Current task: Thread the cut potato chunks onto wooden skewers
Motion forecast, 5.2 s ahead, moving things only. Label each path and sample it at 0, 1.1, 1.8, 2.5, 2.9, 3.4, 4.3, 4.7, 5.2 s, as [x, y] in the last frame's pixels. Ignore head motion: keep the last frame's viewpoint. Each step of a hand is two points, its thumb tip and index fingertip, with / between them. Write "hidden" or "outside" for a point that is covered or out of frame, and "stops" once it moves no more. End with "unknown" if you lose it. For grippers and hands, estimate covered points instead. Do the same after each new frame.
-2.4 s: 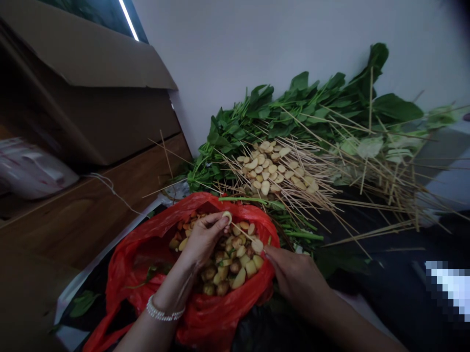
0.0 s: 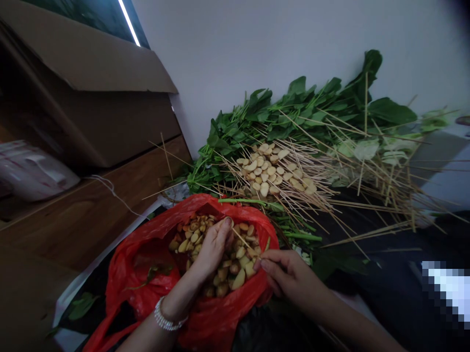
wooden skewer with potato slices: [248, 246] [254, 239] [278, 216] [272, 222] [270, 225] [267, 227] [251, 248] stops
potato slice: [230, 224] [247, 232] [272, 209] [266, 214] [264, 216] [261, 219] [244, 242] stops
potato slice: hidden hidden hidden hidden hidden [230, 225] [223, 218] [224, 219] [227, 219]
right hand: [261, 261]/[260, 281] [266, 253]/[256, 256] [285, 229]/[277, 230] [280, 234]/[272, 237] [278, 235]/[270, 238] [276, 238]/[268, 244] [262, 259]/[259, 273] [263, 260]/[259, 275] [261, 259]/[262, 277]

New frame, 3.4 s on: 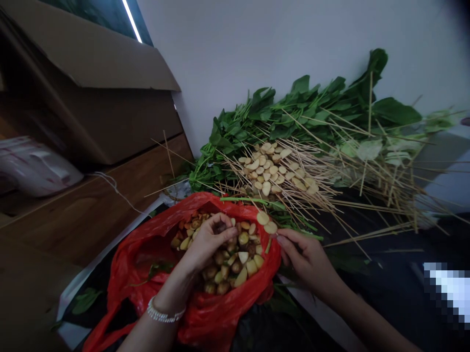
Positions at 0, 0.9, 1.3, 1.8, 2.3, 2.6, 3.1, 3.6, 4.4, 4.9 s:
wooden skewer with potato slices: [269, 226] [253, 247] [253, 247] [253, 247] [255, 246] [254, 246] [251, 243] [268, 224] stops
potato slice: [263, 218] [246, 240] [246, 241] [246, 240] [248, 239] [247, 238] [244, 235] [264, 218] stops
potato slice: [232, 223] [225, 216] [226, 217] [230, 218] [233, 222] [233, 221] [238, 227] [258, 208] stops
left hand: [238, 229]/[228, 228] [227, 219]/[228, 215] [228, 219]/[227, 215] [231, 220]/[231, 214] [233, 221]/[233, 219] [234, 221]/[234, 219] [236, 221]/[241, 224] [224, 214]/[230, 220] [250, 277]/[259, 272] [249, 255]/[253, 254]
right hand: [278, 237]/[270, 243] [264, 257]/[261, 271] [265, 258]/[261, 273] [263, 257]/[264, 275] [267, 260]/[258, 263] [264, 262]/[257, 268] [261, 255]/[256, 269] [279, 241]/[270, 242] stops

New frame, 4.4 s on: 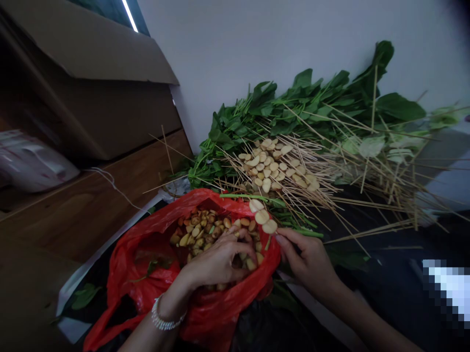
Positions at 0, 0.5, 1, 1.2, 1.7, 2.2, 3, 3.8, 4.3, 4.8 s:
wooden skewer with potato slices: [267, 222] [267, 222] [266, 224] [265, 223] [266, 223] [264, 225] [264, 225] [258, 234] [259, 233] [253, 242]
potato slice: [262, 216] [262, 216] [261, 218] [261, 217] [261, 218] [260, 219] [259, 220] [252, 229] [254, 228] [247, 236]
potato slice: [256, 205] [256, 206] [255, 207] [255, 207] [255, 207] [254, 208] [253, 209] [246, 220] [247, 219] [240, 228]
potato slice: hidden hidden hidden hidden [237, 222] [219, 211] hidden [225, 213] stops
left hand: [250, 273]/[259, 269] [249, 252]/[252, 250] [254, 274]/[261, 263] [254, 269]/[260, 261] [233, 221]/[234, 215] [223, 212]/[221, 208] [239, 230]/[237, 230] [224, 214]/[224, 207] stops
right hand: [279, 238]/[271, 241] [279, 237]/[271, 241] [278, 238]/[271, 244] [278, 238]/[270, 242] [278, 238]/[270, 242] [277, 240]/[267, 242] [277, 240]/[268, 242] [271, 248]/[265, 259] [272, 245]/[268, 256] [266, 254]/[263, 269]

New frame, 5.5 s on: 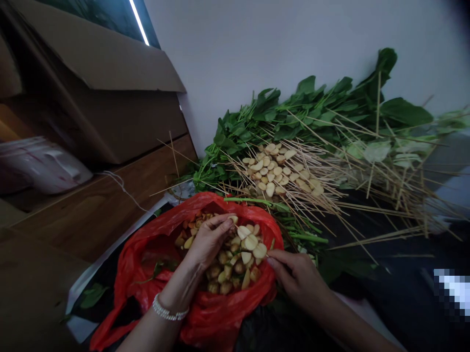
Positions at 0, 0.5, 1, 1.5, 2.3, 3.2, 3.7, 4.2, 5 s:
wooden skewer with potato slices: [256, 247] [254, 246] [252, 245] [247, 238] [305, 182] hidden hidden hidden hidden
potato slice: [250, 242] [250, 241] [248, 240] [243, 233] hidden hidden hidden hidden hidden
potato slice: [244, 233] [243, 231] [241, 231] [236, 225] hidden hidden hidden hidden hidden
left hand: [235, 222]/[234, 216] [236, 219]/[241, 219] [237, 220]/[242, 220] [232, 216]/[236, 215] [231, 214]/[235, 212] [234, 219]/[236, 213] [234, 219]/[235, 213] [235, 220]/[236, 214] [244, 231]/[248, 228]
right hand: [268, 259]/[265, 274] [267, 259]/[262, 274] [264, 257]/[260, 273] [269, 260]/[261, 261] [330, 189]/[324, 190] [369, 275]/[367, 280] [343, 247]/[340, 251] [346, 256]/[333, 250] [257, 320]/[248, 316]

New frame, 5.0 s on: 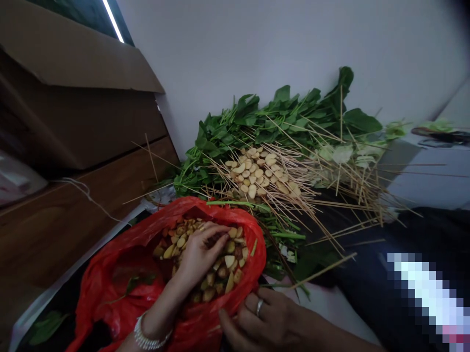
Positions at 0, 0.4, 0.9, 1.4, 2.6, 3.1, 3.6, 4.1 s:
bare wooden skewer: [305, 281] [310, 280] [310, 287] [307, 287] [304, 285] [317, 266] stops
potato slice: hidden hidden hidden hidden [228, 223] [240, 227] [241, 230] [243, 231]
left hand: [226, 235]/[230, 232] [213, 228]/[217, 222] [168, 244]/[178, 243] [186, 247]/[212, 228] [234, 225]/[232, 223] [242, 227]/[240, 222] [244, 232]/[242, 228] [246, 233]/[246, 228]
right hand: [241, 325]/[231, 323] [245, 296]/[231, 282] [244, 297]/[232, 284] [250, 296]/[232, 284] [246, 294]/[232, 281] [267, 261]/[255, 243] [282, 250]/[264, 233] [282, 250]/[265, 235]

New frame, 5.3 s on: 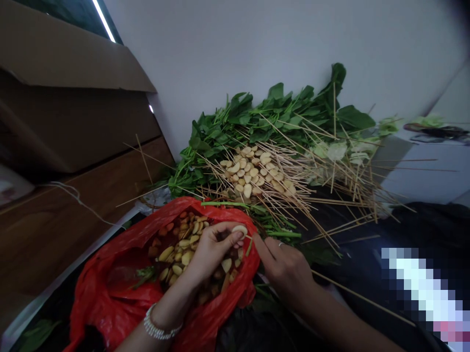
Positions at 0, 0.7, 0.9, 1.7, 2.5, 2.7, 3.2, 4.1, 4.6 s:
bare wooden skewer: [314, 273] [316, 273] [316, 279] [249, 244] [246, 243] [246, 248] [245, 247] [246, 246] [241, 244]
potato slice: [240, 231] [233, 226] [233, 226] [230, 228] [233, 230] [234, 231] [233, 231] [237, 233] hidden
left hand: [245, 233]/[245, 232] [235, 224]/[241, 234] [236, 225]/[237, 239] [233, 224]/[228, 244] [236, 229]/[233, 247] [236, 229]/[233, 247] [235, 230]/[232, 247] [239, 234]/[238, 251] unknown
right hand: [264, 249]/[253, 236] [269, 251]/[258, 237] [268, 251]/[256, 238] [261, 256]/[251, 240] [262, 259]/[248, 251] [251, 255]/[248, 272] [249, 254]/[245, 270] [255, 256]/[248, 267] [249, 255]/[247, 270]

